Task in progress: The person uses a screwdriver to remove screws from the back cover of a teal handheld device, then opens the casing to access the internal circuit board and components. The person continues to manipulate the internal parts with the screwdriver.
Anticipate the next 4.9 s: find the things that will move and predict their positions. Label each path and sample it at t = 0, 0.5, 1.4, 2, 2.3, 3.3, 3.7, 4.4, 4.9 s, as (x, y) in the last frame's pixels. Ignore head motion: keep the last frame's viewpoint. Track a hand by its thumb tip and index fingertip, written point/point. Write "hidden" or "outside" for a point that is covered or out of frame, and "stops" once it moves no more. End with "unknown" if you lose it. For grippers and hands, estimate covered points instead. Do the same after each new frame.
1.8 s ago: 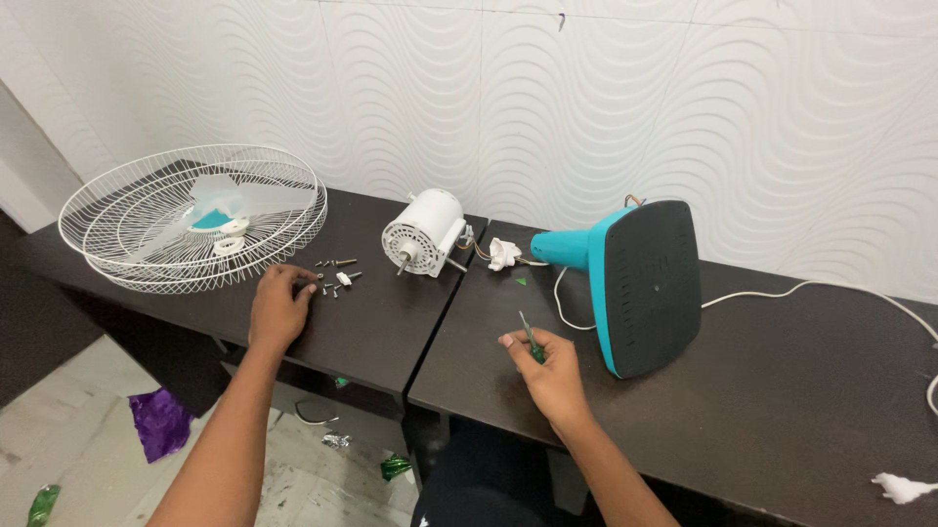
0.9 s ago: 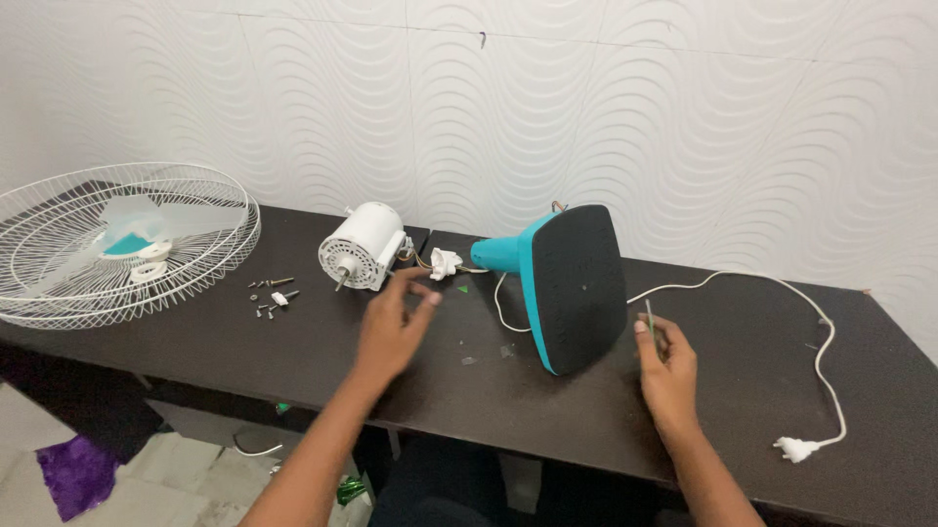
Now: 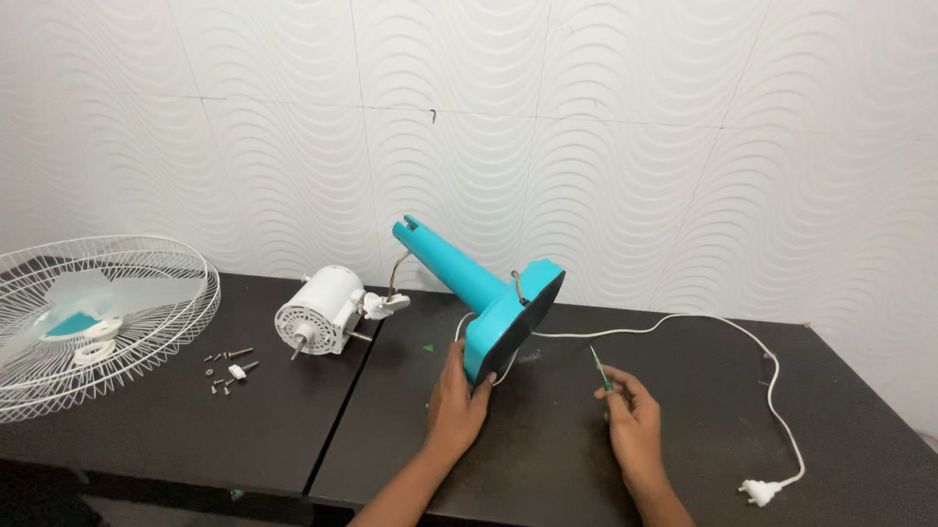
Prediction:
green-handled screwdriver: (607, 381) (610, 357) (534, 248) (511, 237) (509, 229) (548, 230) (696, 382) (807, 487) (762, 391)
teal fan base: (500, 313) (495, 312) (479, 314) (472, 312) (474, 314) (478, 307) (509, 320) (491, 313) (501, 308)
black vented base cover: (520, 331) (517, 327) (513, 338) (508, 334) (510, 333) (522, 328) (631, 353) (750, 395) (761, 392)
left hand: (492, 373)/(469, 337) (500, 371)/(474, 349) (490, 366)/(466, 339) (489, 364)/(445, 317) (487, 312)/(478, 272) (500, 316)/(487, 298) (596, 392)/(601, 367) (508, 353)/(462, 313) (482, 336)/(468, 321)
right hand: (612, 393)/(601, 370) (603, 359)/(607, 342) (518, 249)/(526, 253) (491, 243)/(511, 250) (497, 239)/(512, 242) (545, 222)/(547, 230) (697, 312)/(683, 346) (815, 419)/(821, 443) (751, 380)/(738, 384)

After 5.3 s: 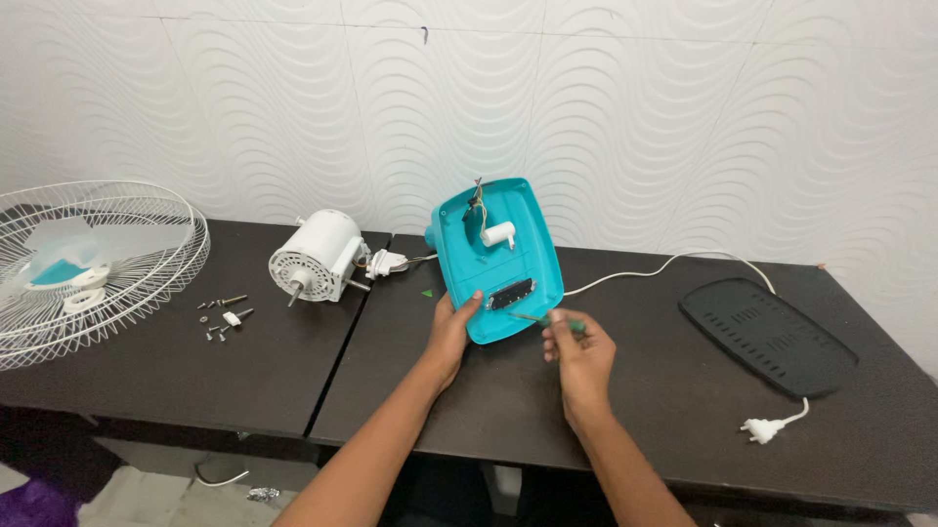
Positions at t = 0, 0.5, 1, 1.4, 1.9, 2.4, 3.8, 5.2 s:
green-handled screwdriver: (554, 322) (531, 335) (520, 341) (513, 348) (514, 347) (515, 344) stops
teal fan base: (495, 261) (493, 259) (499, 265) (508, 263) (506, 262) (507, 270) stops
left hand: (478, 291)/(481, 283) (460, 284)/(470, 283) (463, 286)/(476, 288) (480, 292)/(491, 285) (471, 282)/(484, 279) (464, 284)/(477, 284) (469, 288)/(488, 294) (473, 288)/(490, 297)
right hand: (559, 313)/(548, 315) (518, 339)/(519, 326) (511, 348)/(509, 341) (499, 352)/(510, 348) (503, 347)/(507, 325) (508, 344)/(508, 331) (507, 342)/(505, 330) (515, 333)/(518, 333)

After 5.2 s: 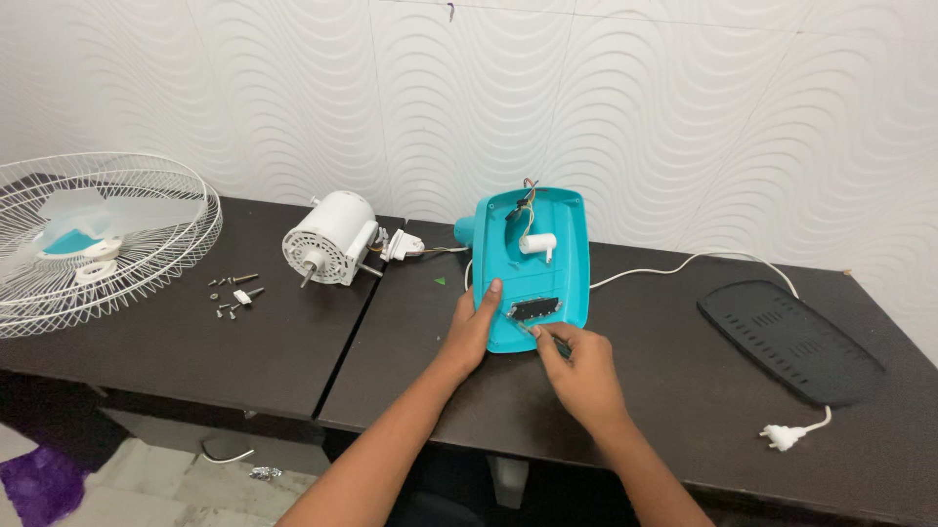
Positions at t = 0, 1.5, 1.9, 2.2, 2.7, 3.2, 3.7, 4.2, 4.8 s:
green-handled screwdriver: (541, 337) (527, 321) (548, 327) (543, 335) (552, 335) (556, 333) (552, 337) (549, 329) (524, 310)
left hand: (495, 282)/(510, 291) (497, 285)/(509, 297) (499, 309)/(493, 265) (497, 305)/(492, 266) (499, 307)/(494, 266) (499, 307)/(494, 266) (495, 298)/(492, 264) (489, 283)/(491, 262) (485, 282)/(490, 261)
right hand: (537, 330)/(539, 330) (541, 345)/(528, 318) (541, 333)/(550, 327) (541, 342)/(539, 332) (548, 335)/(547, 330) (549, 333)/(545, 328) (543, 336)/(542, 329) (543, 330)/(540, 318) (523, 315)/(527, 310)

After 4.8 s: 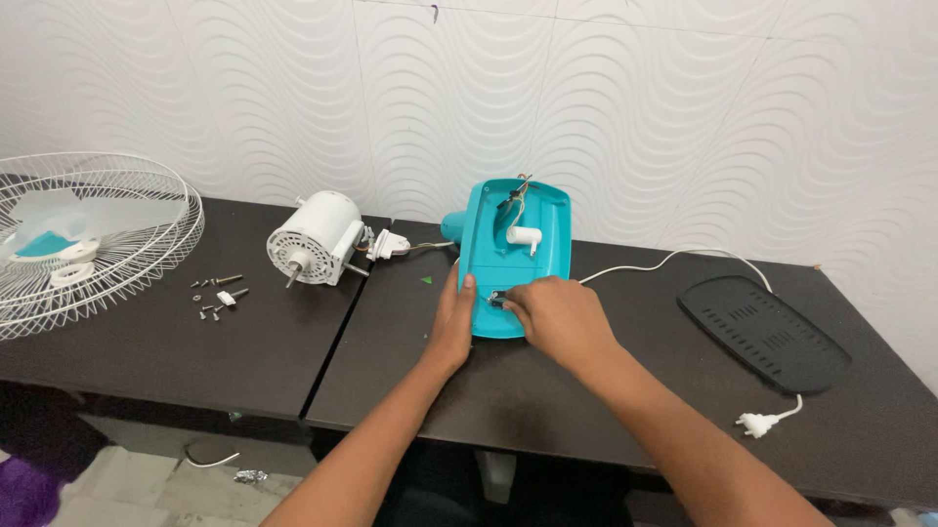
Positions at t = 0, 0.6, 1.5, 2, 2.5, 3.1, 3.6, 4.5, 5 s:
green-handled screwdriver: (507, 303) (506, 306) (516, 331) (541, 332) (538, 333) (538, 329) (547, 329) (541, 326) (539, 328)
left hand: (468, 276)/(473, 256) (467, 275)/(472, 258) (476, 279)/(481, 257) (492, 290)/(491, 273) (495, 297)/(491, 274) (494, 310)/(488, 273) (496, 313)/(493, 277) (495, 311)/(494, 281) (495, 312)/(493, 295)
right hand: (506, 307)/(510, 303) (504, 308)/(516, 317) (506, 334)/(507, 319) (537, 339)/(532, 315) (537, 344)/(530, 317) (537, 331)/(530, 318) (555, 345)/(537, 327) (542, 334)/(537, 321) (536, 335)/(538, 321)

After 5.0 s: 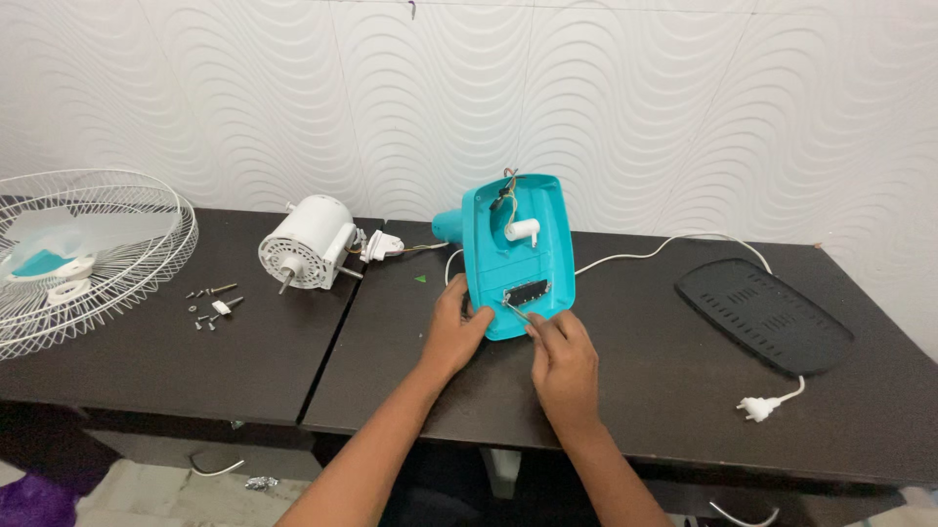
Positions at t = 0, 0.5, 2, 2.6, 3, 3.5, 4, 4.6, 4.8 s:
green-handled screwdriver: (532, 324) (531, 312) (527, 310) (527, 311) (522, 304) stops

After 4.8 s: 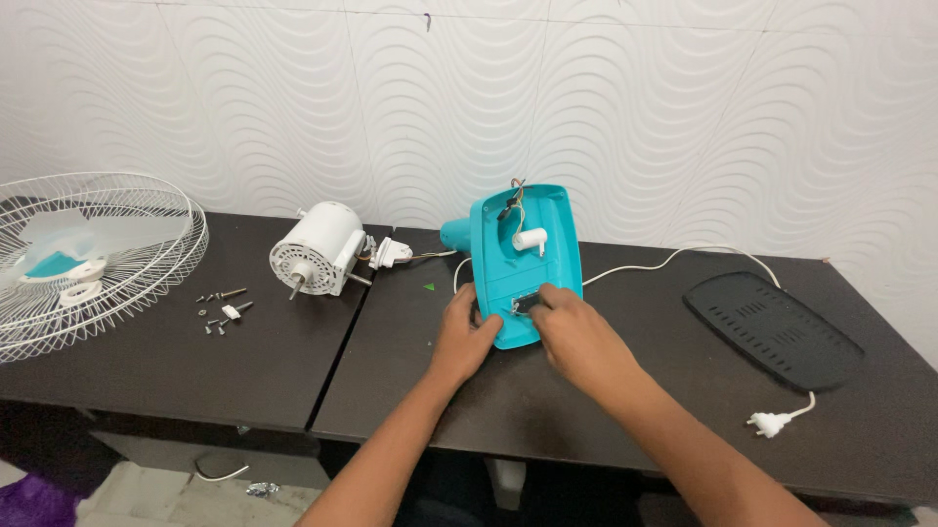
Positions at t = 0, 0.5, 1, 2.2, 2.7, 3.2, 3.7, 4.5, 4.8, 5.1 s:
green-handled screwdriver: (533, 310) (535, 313) (538, 314) (542, 317) (537, 311) (541, 314) (545, 314) (555, 324) stops
left hand: (496, 318)/(493, 289) (496, 317)/(495, 289) (497, 316)/(494, 290) (496, 315)/(495, 290) (497, 315)/(494, 287) (496, 315)/(492, 287) (496, 316)/(493, 284) (521, 313)/(523, 300) (520, 323)/(527, 314) (519, 322)/(525, 316)
right hand: (543, 327)/(540, 322) (531, 321)/(546, 326) (531, 318)/(548, 322) (534, 329)/(541, 315) (557, 326)/(538, 308) (540, 323)/(553, 322) (522, 321)/(532, 301) (554, 332)/(547, 306) (536, 334)/(540, 316) (534, 334)/(539, 318)

